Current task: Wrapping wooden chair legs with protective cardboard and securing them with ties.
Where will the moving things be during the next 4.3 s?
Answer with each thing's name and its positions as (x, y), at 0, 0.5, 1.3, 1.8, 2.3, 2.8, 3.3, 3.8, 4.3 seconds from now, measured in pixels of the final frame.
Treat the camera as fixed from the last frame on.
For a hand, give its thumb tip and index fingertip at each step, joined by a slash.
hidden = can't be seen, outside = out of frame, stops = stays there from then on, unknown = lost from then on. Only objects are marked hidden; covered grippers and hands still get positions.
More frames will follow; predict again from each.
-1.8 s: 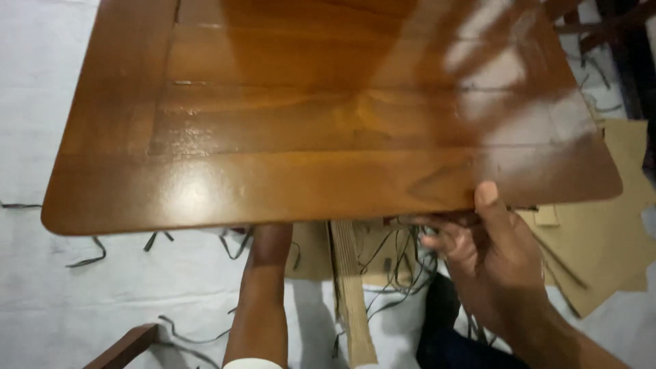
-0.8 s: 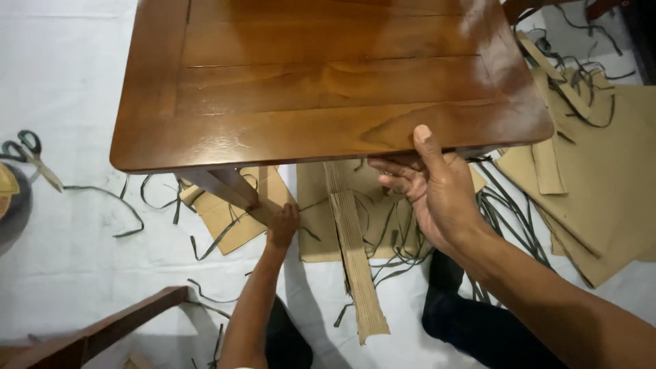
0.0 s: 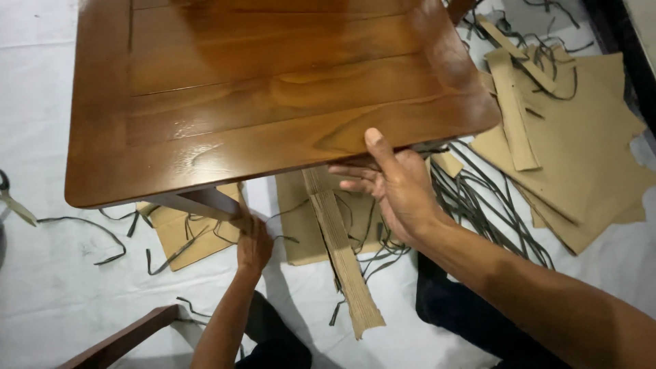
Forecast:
glossy wooden chair: (277, 87) (290, 80) (285, 54) (271, 72) (265, 81) stops
dark plastic tie: hidden hidden hidden hidden (388, 210) (387, 199) (375, 206) (392, 215) (374, 226)
left hand: (265, 233)/(259, 223) (243, 249)/(243, 238) (97, 191)/(103, 187) (82, 192)/(97, 185) (180, 223)/(190, 221) (218, 226)/(219, 219) (224, 228)/(226, 220) (226, 226)/(229, 217) (248, 246)/(250, 240)
right hand: (372, 137)/(349, 150) (388, 143)/(372, 167) (449, 115)/(427, 121) (415, 166)/(413, 181) (387, 230)/(387, 225) (387, 205)/(393, 203) (374, 215)/(376, 211) (387, 227)/(397, 217) (364, 242)/(366, 242)

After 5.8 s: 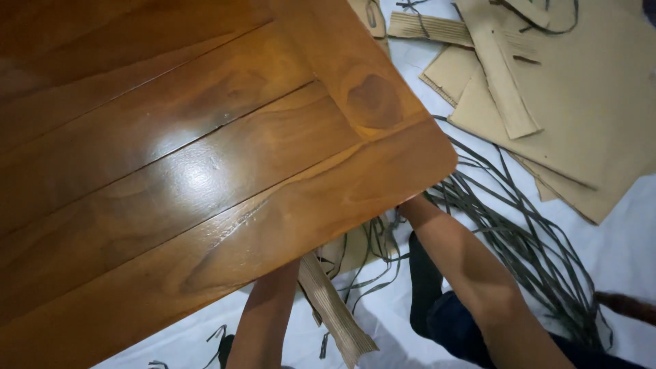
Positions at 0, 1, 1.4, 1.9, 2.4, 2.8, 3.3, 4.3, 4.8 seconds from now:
left hand: (306, 202)/(309, 197) (320, 231)/(322, 227) (329, 240)/(331, 240) (341, 246)/(336, 233) (336, 239)/(336, 237) (341, 235)/(340, 238) (339, 239)/(339, 239) (339, 233)/(334, 225) (342, 218)/(339, 214)
right hand: (383, 159)/(382, 164) (344, 234)/(345, 231) (342, 230)/(346, 226) (343, 231)/(343, 228) (348, 247)/(344, 245) (353, 244)/(353, 233) (347, 231)/(347, 231) (345, 230)/(349, 233) (352, 227)/(350, 225)

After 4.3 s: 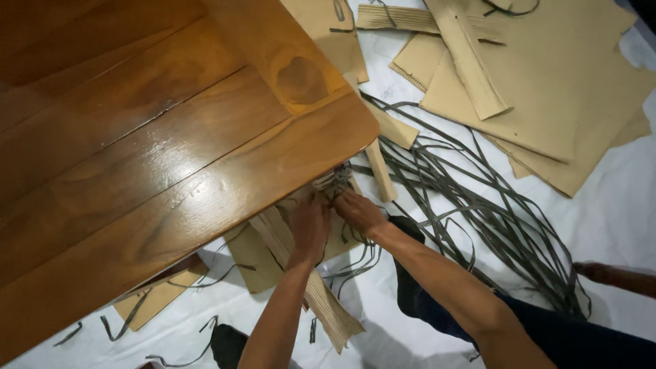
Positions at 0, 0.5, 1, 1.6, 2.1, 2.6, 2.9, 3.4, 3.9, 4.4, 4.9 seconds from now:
dark plastic tie: (330, 200) (336, 193) (343, 199) (341, 183) (338, 184) (337, 188) (334, 187) (336, 193) (336, 188) stops
left hand: (328, 205)/(323, 198) (333, 194)/(330, 193) (322, 200)/(326, 201) (308, 199)/(308, 196) (308, 194)/(311, 192) (328, 193)/(323, 194) (323, 193)/(321, 193) (334, 191)/(327, 192) (331, 189)/(324, 192) (326, 193)/(318, 194) (326, 195)/(326, 194)
right hand: (334, 203)/(339, 205) (340, 199)/(338, 197) (353, 189)/(354, 191) (353, 178)/(354, 180) (345, 184)/(345, 182) (343, 184)/(341, 183) (345, 185)/(343, 186) (336, 197)/(333, 200) (343, 192)/(338, 185) (341, 195)/(340, 194) (336, 191)/(338, 187)

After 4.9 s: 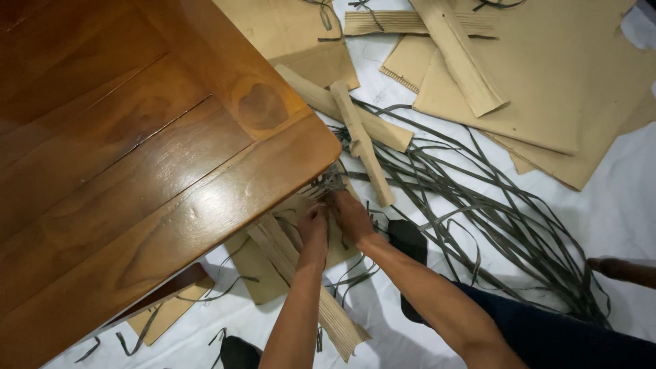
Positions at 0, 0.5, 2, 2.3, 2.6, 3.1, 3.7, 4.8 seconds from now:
glossy wooden chair: (138, 152) (138, 152) (138, 152) (138, 152) (113, 154) (124, 170) (137, 167) (93, 218)
dark plastic tie: (327, 200) (325, 202) (347, 201) (347, 201) (347, 201) hidden hidden hidden
left hand: (322, 206)/(323, 204) (318, 208)/(317, 211) (283, 250)/(288, 250) (163, 324)/(165, 311) outside outside (24, 359)/(68, 349) (73, 348)/(112, 350)
right hand: (330, 203)/(331, 199) (327, 208)/(327, 200) (368, 184)/(368, 185) (393, 166)/(383, 174) (361, 247)/(317, 229) (248, 248)/(271, 247) (296, 132)/(324, 144) (328, 116)/(331, 127)

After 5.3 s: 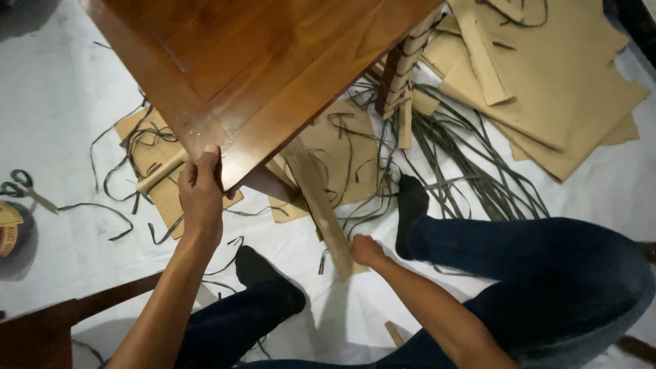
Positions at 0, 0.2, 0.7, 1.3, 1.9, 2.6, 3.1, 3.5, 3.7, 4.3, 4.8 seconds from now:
glossy wooden chair: (251, 62) (257, 68) (264, 75) stops
corrugated cardboard strip: (321, 210) (331, 214) (393, 202) (393, 229) (279, 211) (229, 186) (249, 174) (231, 188) (239, 192) (236, 187) (250, 188)
corrugated cardboard strip: hidden hidden (301, 182) (377, 207) (352, 184) stops
looped dark plastic tie: hidden hidden (183, 178) (183, 178) (183, 178) (183, 178) (180, 168) (249, 216) (261, 219) (235, 231) (235, 231)
dark plastic tie: (171, 228) (171, 228) (171, 228) (171, 228) (171, 228) (171, 228) (171, 228) (171, 228) (171, 228) (190, 196) (218, 192)
left hand: (213, 143)/(221, 166) (200, 154)/(221, 164) (329, 223)/(316, 218) (363, 247)/(362, 228) (278, 206)/(270, 197) (214, 203)/(187, 178) (241, 188)/(206, 173) (283, 225)/(281, 222) (297, 217)/(288, 213) (244, 215)/(236, 216) (280, 193)/(255, 171)
right hand: (349, 247)/(357, 243) (357, 247)/(361, 241) (425, 195)/(412, 202) (419, 228)/(411, 204) (301, 190)/(308, 183) (268, 188)/(287, 159) (306, 192)/(312, 177) (276, 190)/(288, 164) (271, 189)/(287, 159) (272, 185)/(291, 162) (274, 181)/(284, 154)

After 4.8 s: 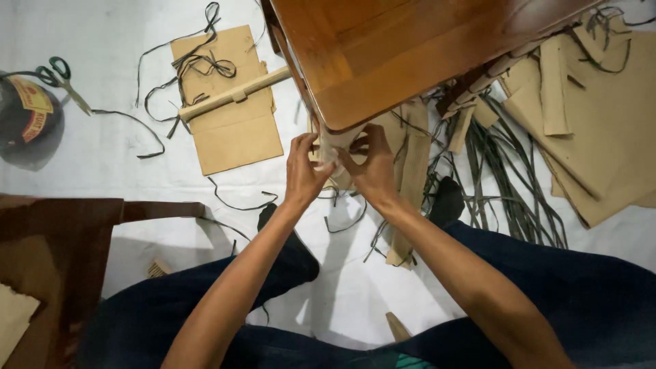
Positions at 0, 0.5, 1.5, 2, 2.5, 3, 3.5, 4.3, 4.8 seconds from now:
corrugated cardboard strip: (333, 146) (335, 150) (344, 161) (344, 151) (342, 154) (350, 153) (344, 154) (338, 160) (335, 144)
dark plastic tie: (312, 138) (317, 142) (307, 146) (324, 175) (313, 154) (310, 154) (313, 160) (314, 173) (351, 151)
left hand: (335, 164)/(316, 135) (335, 159)/(316, 131) (315, 183)/(315, 184) (322, 204)/(323, 206) (314, 189)/(313, 179) (317, 186)/(319, 189) (306, 201)/(305, 198) (304, 178)/(304, 173) (337, 154)/(330, 150)
right hand: (340, 150)/(357, 125) (343, 157)/(354, 135) (364, 147)/(359, 142) (363, 142)/(357, 134) (360, 143)/(356, 135) (333, 155)/(355, 125) (337, 154)/(364, 131) (336, 159)/(349, 152) (342, 169)/(341, 159)

